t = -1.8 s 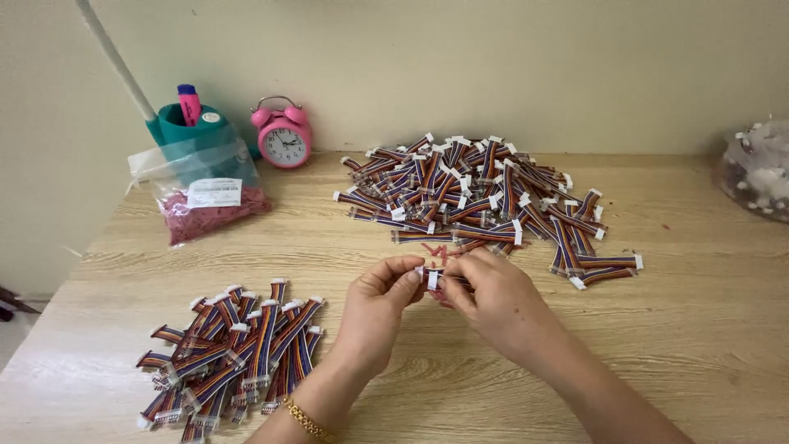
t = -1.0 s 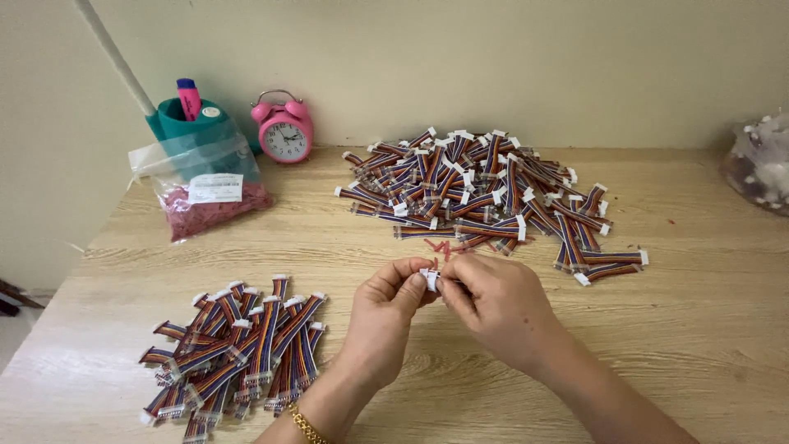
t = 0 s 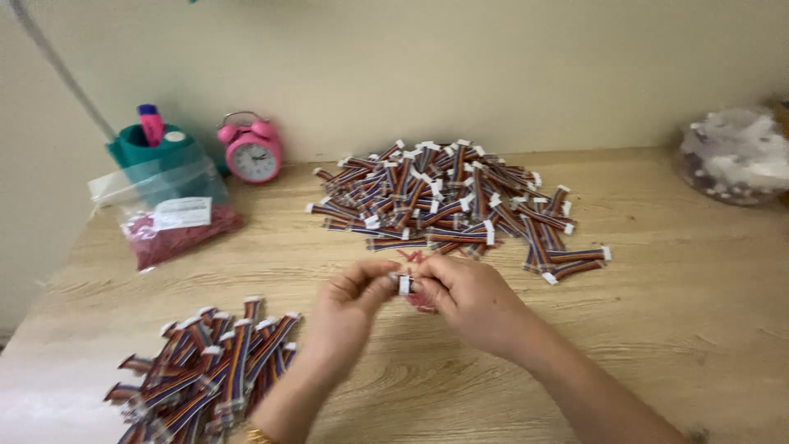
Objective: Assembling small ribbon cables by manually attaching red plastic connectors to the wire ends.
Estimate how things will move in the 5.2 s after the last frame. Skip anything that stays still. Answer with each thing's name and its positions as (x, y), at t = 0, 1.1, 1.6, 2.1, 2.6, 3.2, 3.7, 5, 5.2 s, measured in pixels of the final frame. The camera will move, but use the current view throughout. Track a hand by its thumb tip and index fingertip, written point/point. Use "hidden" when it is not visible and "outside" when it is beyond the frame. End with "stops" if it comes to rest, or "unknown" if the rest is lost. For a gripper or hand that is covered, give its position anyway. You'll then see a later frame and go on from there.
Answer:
striped ribbon cable with white plug: (419, 286) (508, 236) (445, 282) (445, 282) (481, 241) (474, 237) (475, 274) (471, 260) (456, 282)
striped ribbon cable with white plug: (460, 237) (453, 239) (403, 255) (427, 246) (418, 263) (416, 265) (401, 258) (409, 256) (416, 263)
left hand: (396, 282)/(400, 271) (385, 294)/(395, 278) (410, 287)/(417, 258) (392, 274)/(396, 260) (377, 269)/(385, 259) (383, 270)/(387, 275) (357, 263)/(368, 257) (370, 269)/(379, 261) (380, 273)/(387, 266)
right hand: (417, 283)/(419, 290) (479, 239)/(504, 226) (416, 299)/(419, 270) (428, 295)/(406, 261) (450, 240)/(450, 250) (453, 242)/(451, 254) (471, 292)/(470, 277) (446, 273)/(435, 270) (427, 299)/(412, 279)

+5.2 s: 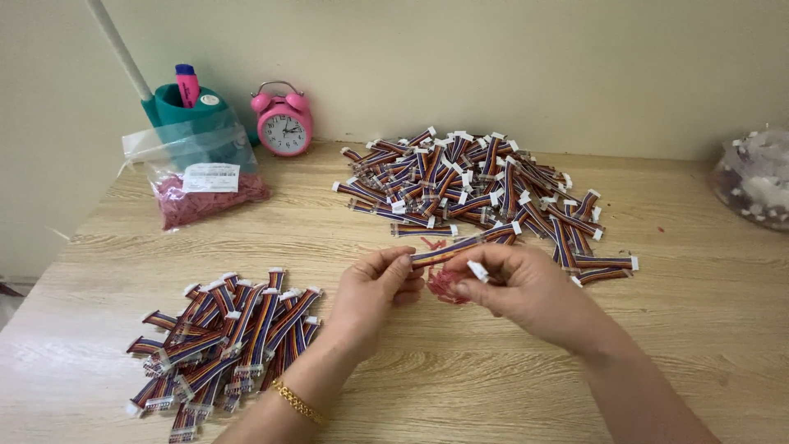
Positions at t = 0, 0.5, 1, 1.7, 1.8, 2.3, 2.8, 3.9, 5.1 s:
striped ribbon cable with white plug: (488, 275) (465, 284) (459, 288) (451, 294) (450, 295) (445, 297) (455, 291) (465, 285) (463, 291)
striped ribbon cable with white plug: (444, 253) (440, 271) (439, 276) (433, 281) (431, 280) (429, 280) (439, 275) (442, 277) (442, 282)
left hand: (406, 258)/(413, 252) (435, 275)/(441, 275) (427, 271)/(430, 281) (420, 272)/(428, 275) (419, 269)/(427, 273) (416, 268)/(429, 273) (435, 272)/(441, 277) (426, 275)/(430, 268) (426, 279)/(430, 268)
right hand: (457, 288)/(442, 267) (444, 297)/(432, 262) (459, 298)/(436, 264) (449, 279)/(429, 268) (448, 276)/(428, 267) (443, 277)/(424, 265) (451, 269)/(435, 261) (435, 288)/(435, 266) (447, 295)/(434, 270)

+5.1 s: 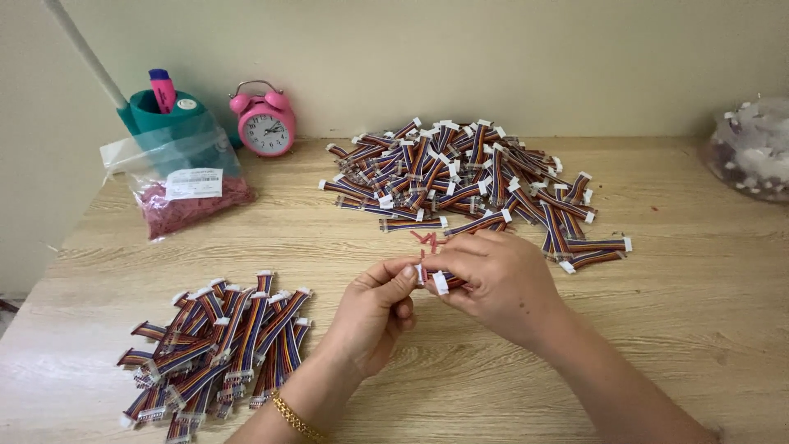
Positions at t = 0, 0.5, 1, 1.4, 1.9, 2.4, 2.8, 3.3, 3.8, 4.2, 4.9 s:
striped ribbon cable with white plug: (451, 282) (449, 280) (444, 266) (438, 275) (434, 277) (438, 280) (475, 257) (534, 212) (517, 214) (521, 198) (463, 254)
striped ribbon cable with white plug: (429, 275) (428, 272) (422, 264) (426, 271) (425, 272) (428, 271) (420, 256) (259, 334) (265, 324) stops
striped ribbon cable with white plug: (477, 224) (477, 224) (477, 224) (477, 224) (477, 224) (477, 224) (477, 224) (477, 224) (475, 226) (453, 217) (430, 249)
left hand: (415, 272)/(418, 261) (414, 270)/(415, 261) (406, 265)/(413, 256) (416, 273)/(424, 266) (419, 271)/(426, 266) (418, 274)/(424, 264) (387, 247)/(393, 236) (267, 271)/(269, 286) (401, 278)/(412, 270) (417, 268)/(423, 243) (415, 255)/(424, 248)
right hand: (436, 287)/(421, 263) (451, 284)/(420, 256) (448, 272)/(442, 257) (444, 276)/(451, 281) (441, 277)/(450, 288) (445, 281)/(457, 293) (479, 250)/(466, 274) (513, 216)/(525, 208) (496, 216)/(514, 208) (491, 211)/(494, 212) (438, 260)/(421, 246)

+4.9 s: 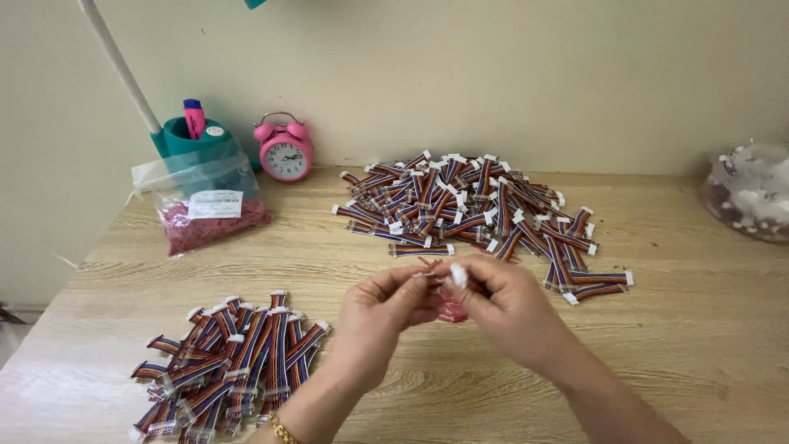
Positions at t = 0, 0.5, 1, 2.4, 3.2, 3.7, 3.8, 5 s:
striped ribbon cable with white plug: (471, 282) (495, 255) (497, 251) (470, 299) (486, 273) (491, 271) (480, 291) (463, 297)
striped ribbon cable with white plug: (440, 276) (435, 266) (436, 273) (423, 261) (430, 284) (437, 293) stops
left hand: (425, 282)/(433, 275) (398, 270)/(406, 268) (401, 278)/(410, 276) (380, 268)/(389, 263) (409, 279)/(411, 269) (421, 286)/(426, 279) (421, 287)/(427, 279) (432, 297)/(430, 287)
right hand: (447, 288)/(431, 274) (470, 263)/(462, 256) (473, 259)/(471, 267) (472, 316)/(468, 309) (454, 291)/(449, 282) (460, 284)/(453, 280) (448, 300)/(440, 289) (440, 310)/(436, 281)

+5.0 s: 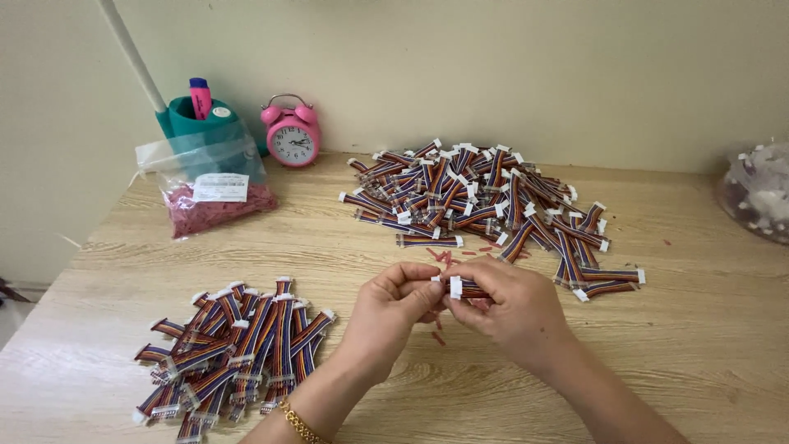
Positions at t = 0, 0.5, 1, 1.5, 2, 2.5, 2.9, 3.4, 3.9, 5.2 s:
left hand: (441, 289)/(439, 279) (433, 284)/(434, 279) (432, 288)/(437, 288) (435, 290)/(439, 286) (419, 281)/(424, 275) (431, 284)/(437, 280) stops
right hand: (449, 303)/(446, 273) (448, 304)/(443, 274) (449, 302)/(440, 278) (462, 307)/(442, 278) (456, 307)/(445, 263) (455, 298)/(458, 290) (459, 292)/(465, 293) (458, 290)/(462, 295) (460, 291)/(466, 294) (459, 293)/(461, 299)

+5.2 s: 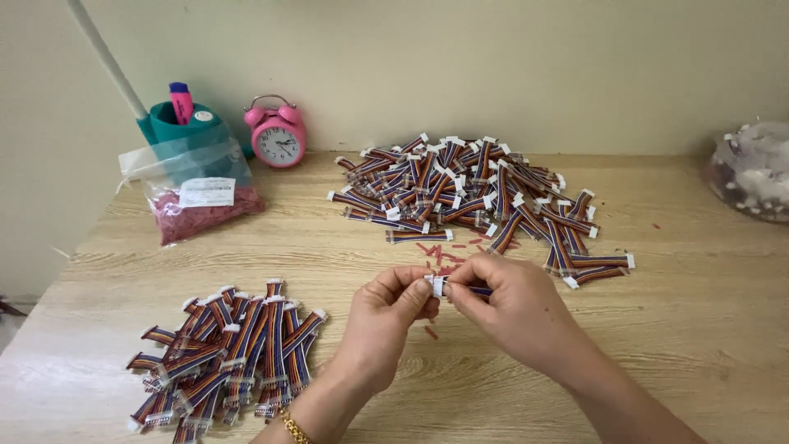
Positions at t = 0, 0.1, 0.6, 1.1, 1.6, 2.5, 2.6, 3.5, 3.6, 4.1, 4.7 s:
striped ribbon cable with white plug: (464, 289) (463, 288) (533, 236) (503, 253) (512, 253) (524, 250) (512, 266) (493, 278) (502, 273) (507, 247) (447, 326)
striped ribbon cable with white plug: (434, 284) (433, 283) (273, 315) (264, 320) stops
striped ribbon cable with white plug: (507, 229) (507, 229) (507, 229) (507, 229) (519, 227) (485, 245) (465, 265) (437, 289) (438, 283) (437, 272) (408, 244)
left hand: (427, 284)/(435, 280) (428, 284)/(434, 279) (274, 248)/(287, 259) (310, 248)/(310, 238) (419, 303)/(426, 305) (411, 275)/(412, 257) (413, 273)/(414, 255) (420, 280)/(424, 282) (411, 274)/(416, 279) (411, 279)/(412, 278) (376, 253)/(381, 253)
right hand: (451, 288)/(453, 294) (448, 289)/(449, 292) (507, 243)/(515, 250) (485, 258)/(495, 241) (490, 259)/(497, 237) (500, 265)/(494, 273) (487, 278)/(471, 276) (461, 289)/(475, 308) (468, 284)/(476, 307) (476, 252)/(473, 264) (450, 342)/(440, 333)

